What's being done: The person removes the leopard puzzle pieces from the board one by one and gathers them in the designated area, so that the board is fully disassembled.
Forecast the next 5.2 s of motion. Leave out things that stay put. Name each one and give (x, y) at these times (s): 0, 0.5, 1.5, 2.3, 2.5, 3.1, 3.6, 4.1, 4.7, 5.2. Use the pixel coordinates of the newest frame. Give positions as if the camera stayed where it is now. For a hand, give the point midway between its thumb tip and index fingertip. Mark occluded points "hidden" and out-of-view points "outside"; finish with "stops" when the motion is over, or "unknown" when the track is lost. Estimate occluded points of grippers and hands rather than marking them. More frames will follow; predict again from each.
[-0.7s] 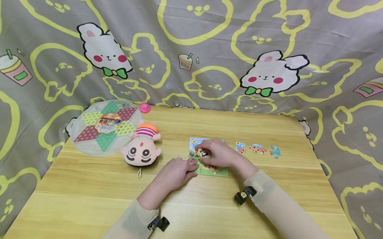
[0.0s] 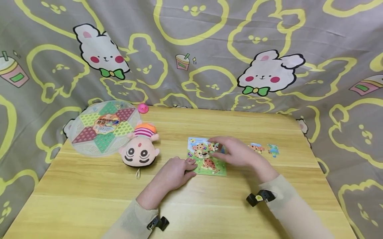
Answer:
puzzle piece with leopard cheek and purple flower: (212, 147) (231, 149) (240, 160) (241, 160) (239, 160) hidden hidden hidden hidden hidden
left hand: (198, 171) (198, 171) (198, 171) (199, 170) (206, 172) (213, 173) stops
right hand: (210, 149) (230, 152) (242, 163) (240, 159) (236, 158) (215, 155) (209, 154) stops

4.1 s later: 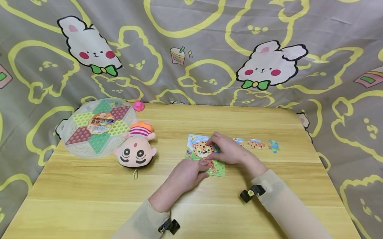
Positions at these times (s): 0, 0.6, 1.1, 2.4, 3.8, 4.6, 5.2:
puzzle piece with leopard nose: (205, 152) (206, 152) (205, 152) (205, 152) (206, 152) (213, 148) (238, 155)
right hand: (207, 152) (207, 152) (207, 153) (207, 153) (206, 152) (215, 149) (239, 155)

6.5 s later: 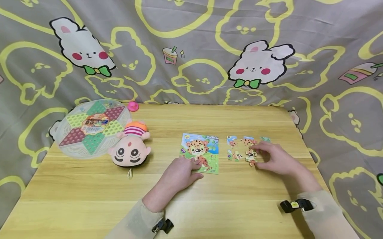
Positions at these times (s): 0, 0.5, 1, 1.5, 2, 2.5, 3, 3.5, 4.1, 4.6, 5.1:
left hand: (203, 171) (203, 171) (203, 172) (208, 171) (213, 175) stops
right hand: (254, 157) (252, 156) (251, 157) (248, 156) (224, 153) (210, 152) stops

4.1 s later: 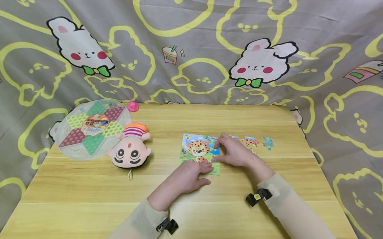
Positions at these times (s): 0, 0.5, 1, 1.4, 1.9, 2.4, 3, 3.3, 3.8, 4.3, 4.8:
blue and green pond puzzle piece: (214, 152) (215, 152) (215, 152) (214, 152) (216, 150) (231, 149) (254, 151) (263, 154) (272, 158) stops
right hand: (214, 155) (212, 155) (211, 155) (210, 154) (216, 153) (231, 151) (255, 151) (264, 154) (273, 159) (275, 159) (264, 155)

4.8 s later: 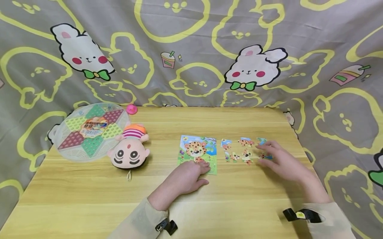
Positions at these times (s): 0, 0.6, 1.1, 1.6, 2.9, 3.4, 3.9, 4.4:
left hand: (211, 176) (191, 170) (182, 172) (183, 169) (198, 180) (197, 176) unknown
right hand: (258, 154) (233, 154) (208, 156) (195, 157) (195, 155) (193, 155) (191, 155) (184, 158)

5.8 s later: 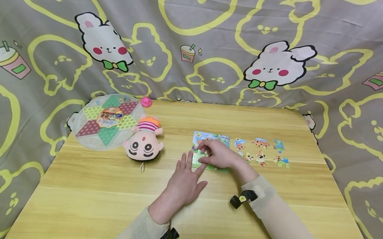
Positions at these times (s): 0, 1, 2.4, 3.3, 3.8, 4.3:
green grass corner puzzle piece: (199, 158) (200, 155) (238, 163) (248, 173) stops
right hand: (198, 157) (201, 150) (241, 157) (249, 168) stops

